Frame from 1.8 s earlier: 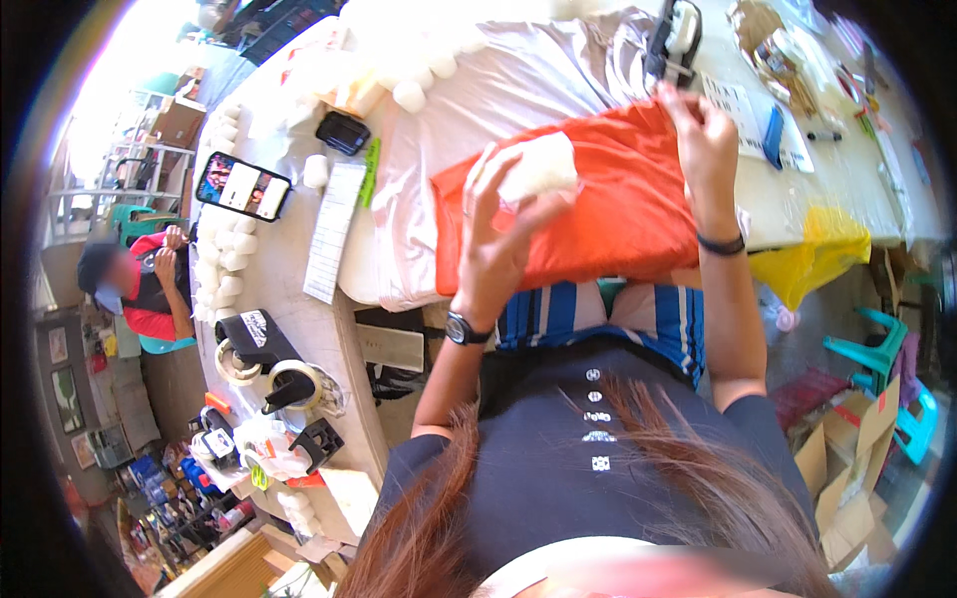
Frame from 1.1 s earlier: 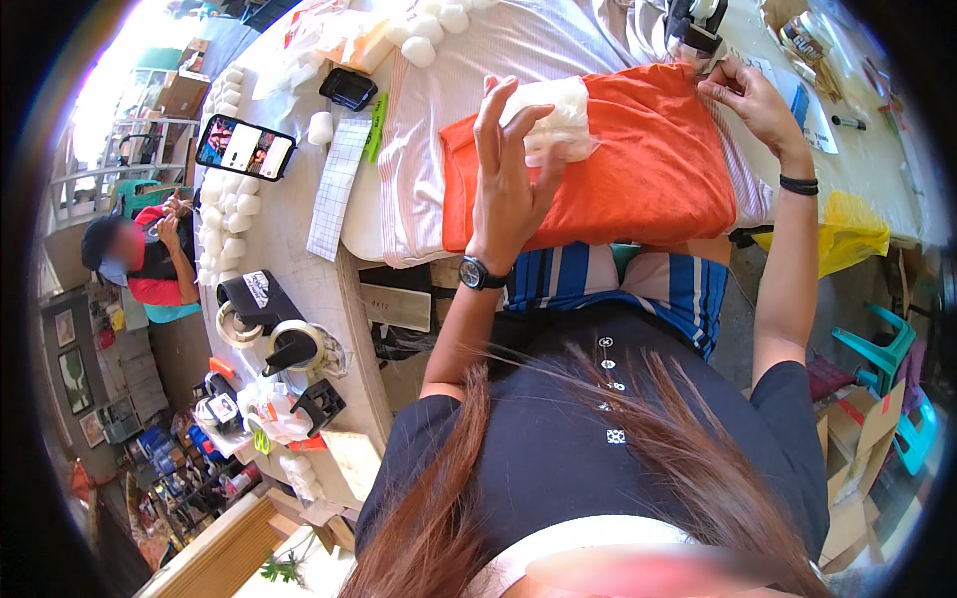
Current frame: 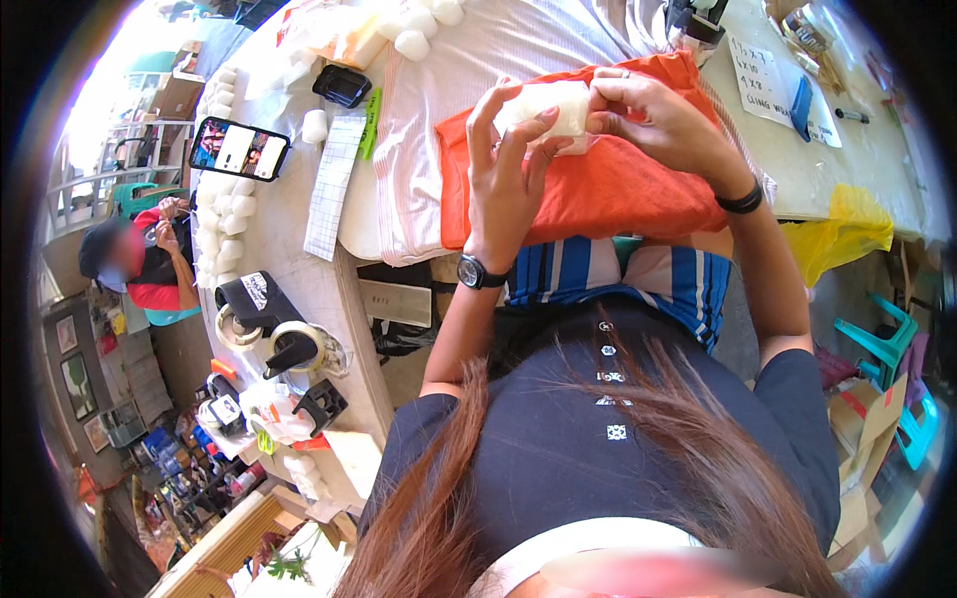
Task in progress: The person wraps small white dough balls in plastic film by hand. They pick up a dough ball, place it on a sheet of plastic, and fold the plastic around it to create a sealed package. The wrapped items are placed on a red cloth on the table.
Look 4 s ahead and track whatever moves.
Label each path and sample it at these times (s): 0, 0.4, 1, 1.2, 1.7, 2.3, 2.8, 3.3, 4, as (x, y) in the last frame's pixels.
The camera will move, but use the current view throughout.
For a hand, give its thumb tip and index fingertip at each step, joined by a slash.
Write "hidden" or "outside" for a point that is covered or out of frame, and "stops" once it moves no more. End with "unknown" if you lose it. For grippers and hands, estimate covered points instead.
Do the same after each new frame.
white dough balls wrapped in plastic film: (546, 117) (543, 115) (552, 116) (552, 117) (555, 127) (558, 137) (556, 129) (547, 121) (549, 114)
left hand: (560, 141)/(549, 110) (565, 141)/(548, 102) (557, 142)/(559, 80) (560, 142)/(561, 79) (573, 158)/(543, 44) (573, 161)/(586, 90) (564, 151)/(570, 87) (573, 147)/(546, 79) (574, 136)/(545, 74)
right hand: (585, 120)/(600, 112) (692, 55)/(704, 46) (686, 35)/(677, 48) (685, 58)/(682, 67) (690, 79)/(671, 97) (629, 128)/(623, 168) (587, 150)/(567, 179) (592, 130)/(610, 143) (678, 47)/(675, 54)

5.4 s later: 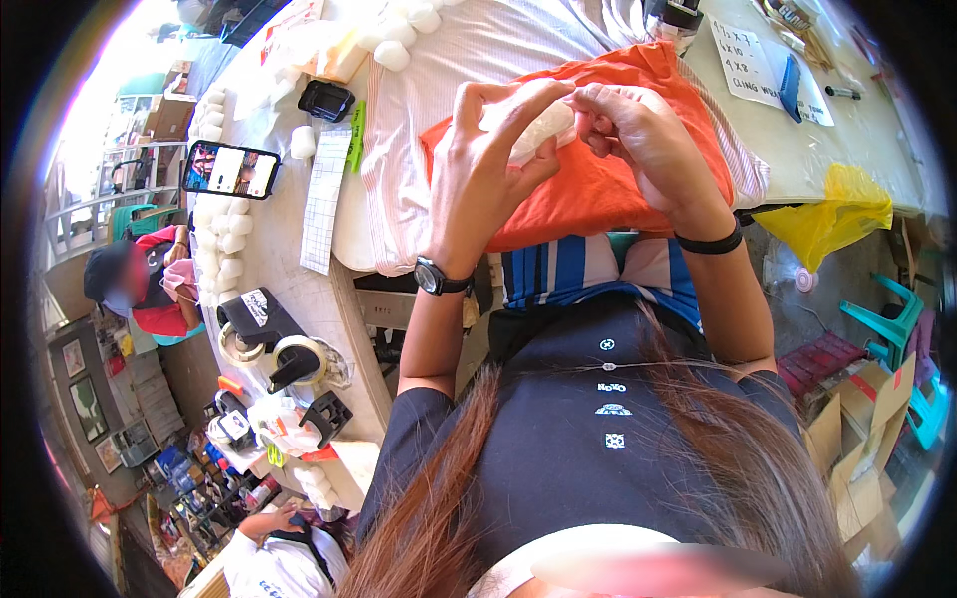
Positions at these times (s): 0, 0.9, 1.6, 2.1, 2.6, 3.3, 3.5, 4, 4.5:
white dough balls wrapped in plastic film: (532, 127) (529, 125) (519, 116) (517, 116) (569, 103) (571, 100) (568, 94) (582, 100) (578, 99)
left hand: (548, 147)/(558, 84) (545, 140)/(563, 77) (537, 137)/(531, 74) (542, 144)/(498, 68) (608, 147)/(548, 61) (608, 129)/(536, 49) (612, 127)/(554, 57) (603, 137)/(564, 72) (611, 143)/(592, 82)
right hand: (574, 89)/(565, 115) (572, 94)/(558, 120) (562, 115)/(547, 133) (544, 128)/(582, 142) (707, 22)/(707, 22) (664, 21)/(657, 29) (673, 43)/(670, 46) (682, 79)/(662, 94) (626, 119)/(624, 124)

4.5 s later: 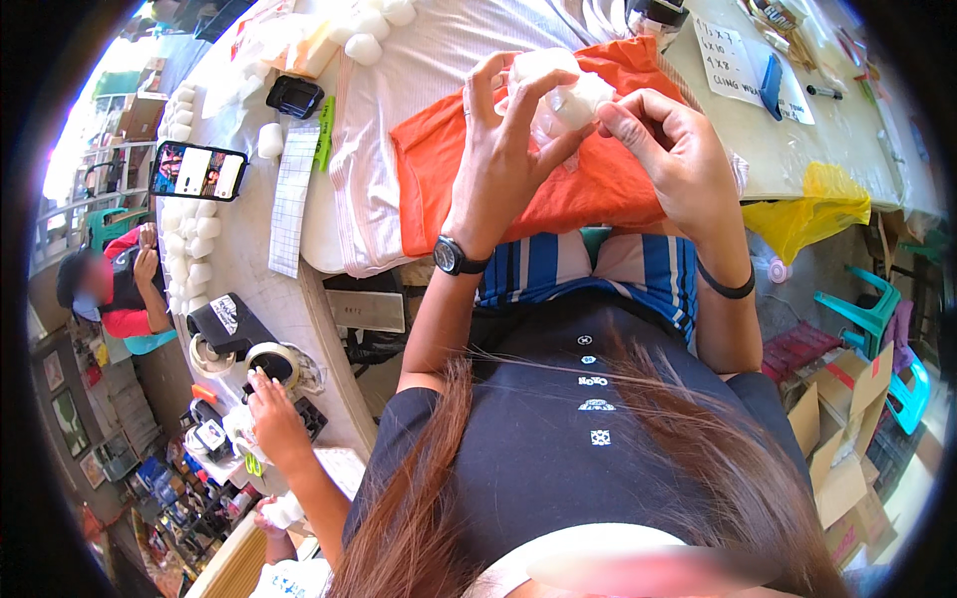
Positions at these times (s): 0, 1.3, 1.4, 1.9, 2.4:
left hand: (588, 139)/(572, 77) (575, 137)/(553, 85) (574, 135)/(553, 79) (573, 141)/(527, 59) (570, 137)/(558, 82)
right hand: (606, 115)/(603, 121) outside outside/(646, 14) (649, 67)/(623, 69) (592, 124)/(585, 141)

